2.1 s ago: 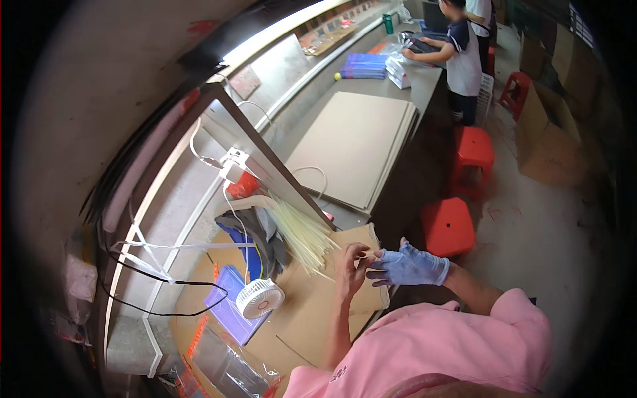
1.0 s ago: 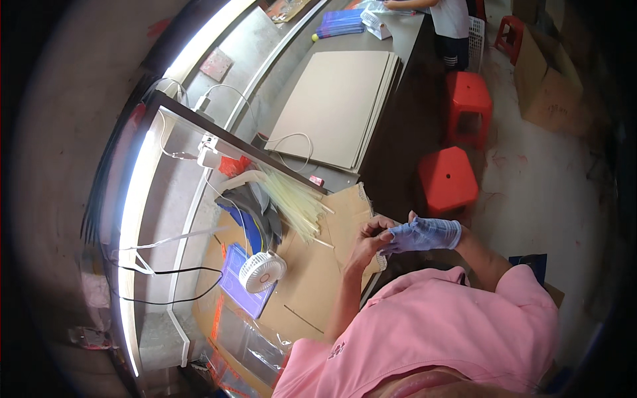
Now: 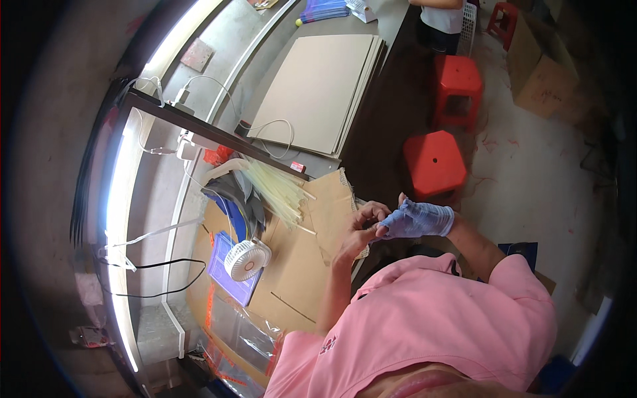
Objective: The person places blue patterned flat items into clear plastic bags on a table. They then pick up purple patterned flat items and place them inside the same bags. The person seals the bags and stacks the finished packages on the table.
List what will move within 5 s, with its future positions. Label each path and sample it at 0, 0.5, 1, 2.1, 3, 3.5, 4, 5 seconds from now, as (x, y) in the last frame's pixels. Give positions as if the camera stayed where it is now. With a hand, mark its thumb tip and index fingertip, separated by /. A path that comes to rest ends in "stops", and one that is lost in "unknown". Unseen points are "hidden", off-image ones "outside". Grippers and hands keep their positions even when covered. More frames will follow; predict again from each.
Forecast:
light blue glove: (418, 220) (417, 223) (422, 220) (404, 211) (388, 205) (396, 205) (364, 215) (363, 218)
left hand: (385, 232)/(381, 221) (382, 226)/(374, 223) (385, 227)/(386, 226) (383, 206)/(380, 202) (330, 187)/(332, 191) (358, 196)/(364, 199) (286, 204)/(291, 205) (340, 240)/(331, 227)
right hand: (394, 205)/(376, 226) (394, 205)/(373, 228) (403, 219)/(381, 230) (384, 197)/(374, 204) (361, 199)/(347, 204) (356, 194)/(355, 204) (365, 231)/(355, 223) (341, 224)/(336, 210)

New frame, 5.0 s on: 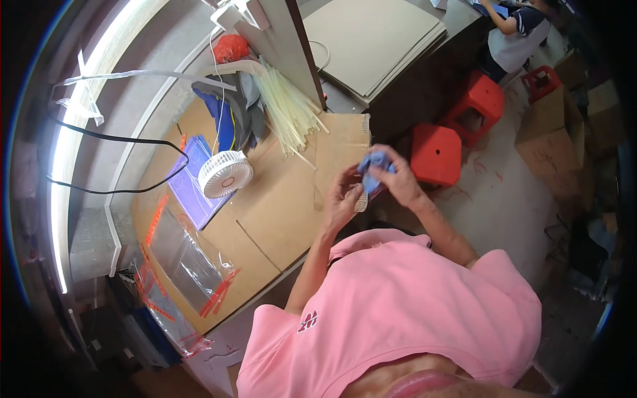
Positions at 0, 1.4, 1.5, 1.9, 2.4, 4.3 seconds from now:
light blue glove: (373, 171) (333, 83) stops
left hand: (360, 182)/(355, 165) (317, 389)/(316, 385) (331, 371)/(332, 368) outside outside (227, 300)/(214, 278)

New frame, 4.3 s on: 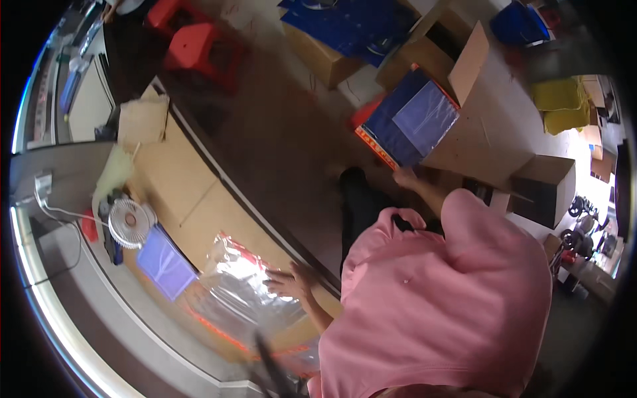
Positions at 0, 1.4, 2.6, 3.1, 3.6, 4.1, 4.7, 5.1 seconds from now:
blue paper shirt: (338, 25) (349, 15) (340, 14) (341, 17) (304, 50) (290, 44) (286, 49) (226, 178)
left hand: (290, 261)/(265, 272) (328, 44)/(321, 49) (277, 15)/(286, 20) (276, 5)/(285, 11) (240, 54)/(244, 58) (263, 69)/(263, 69) (300, 62)/(295, 64) (270, 211)/(261, 209)
right hand: (392, 176)/(393, 178) (401, 53)/(381, 53) (382, 52)/(375, 55) (381, 58)/(374, 61) (344, 82)/(334, 90) (346, 62)/(357, 72) (357, 53)/(354, 60) (303, 123)/(295, 128)

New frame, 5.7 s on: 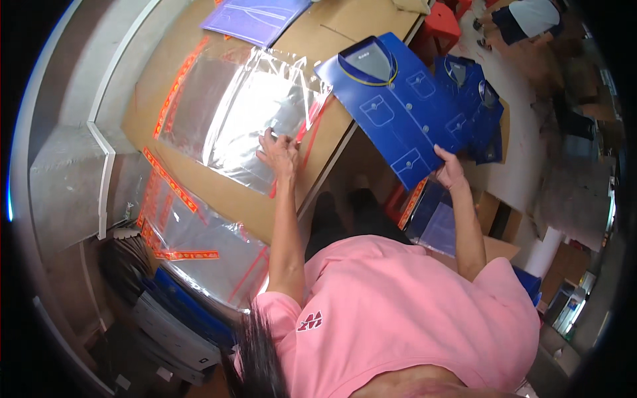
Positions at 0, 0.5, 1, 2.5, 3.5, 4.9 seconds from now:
blue paper shirt: (398, 107) (402, 125) (383, 129) (384, 134) (352, 152) (361, 157)
clear plastic bag with orange-red trim: (242, 117) (240, 115) (229, 116) (228, 117) (229, 117) (233, 112)
left hand: (294, 142)/(288, 141) (301, 132)/(293, 122) (268, 103)/(267, 103) (272, 106)/(267, 110) (275, 94)/(277, 92) (297, 76)/(291, 79)
right hand: (437, 145)/(429, 142) (428, 171)/(427, 163) (420, 186)/(417, 177) (415, 188)/(415, 175) (388, 196)/(384, 184) (363, 121)/(354, 104)

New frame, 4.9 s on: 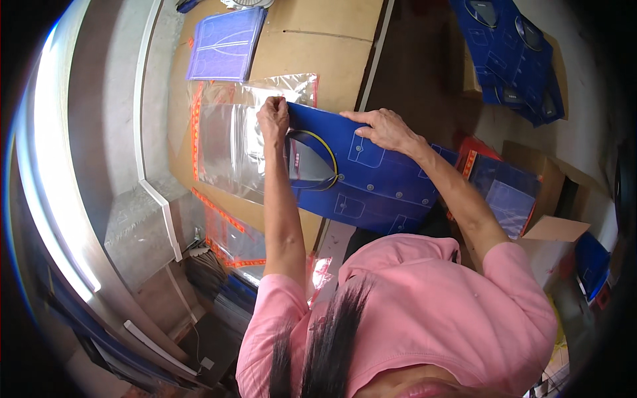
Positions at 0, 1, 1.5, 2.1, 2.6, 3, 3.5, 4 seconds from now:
blue paper shirt: (363, 174) (324, 166) (328, 162) (317, 164) (291, 168) (247, 159) (237, 168) (252, 153)
clear plastic bag with orange-red trim: (244, 149) (251, 135) (246, 144) (252, 152) (285, 171) (239, 168) (232, 172) (251, 154)
left hand: (283, 99)/(281, 101) (234, 188)/(232, 188) (269, 188)/(270, 187) (275, 208)/(275, 206) (338, 243)/(337, 240) (293, 226)/(292, 223) (262, 214)/(262, 201) (289, 202)/(274, 195)
right hand: (359, 132)/(345, 114) (331, 113)/(320, 99) (301, 94)/(303, 97) (302, 108)/(308, 113) (366, 132)/(373, 133) (263, 145)/(265, 145) (285, 195)/(278, 193) (267, 71)/(256, 60)

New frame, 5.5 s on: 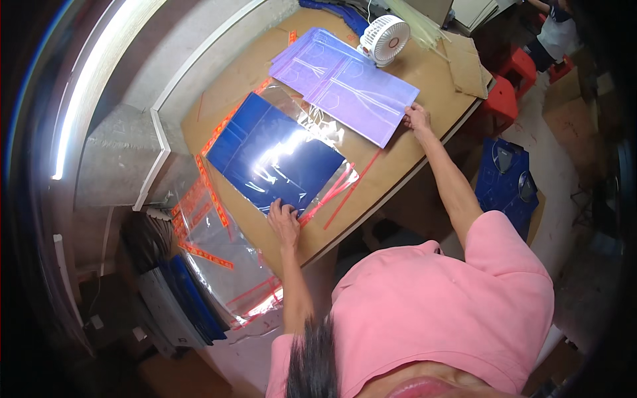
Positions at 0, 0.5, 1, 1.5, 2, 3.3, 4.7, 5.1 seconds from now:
blue paper shirt: (276, 157) (276, 157) (276, 157) (276, 157) (276, 157) (276, 157) (276, 157) (296, 167)
clear plastic bag with orange-red trim: (279, 159) (281, 159) (282, 161) (284, 163) (275, 169) (277, 174) (281, 182) (289, 182)
purple paper trousers: (364, 99) (392, 128) (406, 150) (417, 157) (378, 203) (363, 193) (351, 194) (288, 180)
left hand: (294, 212)/(290, 208) (287, 211)/(287, 208) (297, 217)/(300, 204) (297, 214)/(298, 208) (292, 209)/(290, 207) (299, 213)/(299, 211) (300, 221)/(300, 219) (315, 231)/(316, 229)
right hand: (407, 106)/(404, 104) (428, 142)/(424, 142) (437, 171)/(429, 170) (439, 195)/(433, 194) (421, 209)/(416, 203) (406, 194)/(402, 192) (392, 199)/(388, 193) (324, 194)/(328, 200)

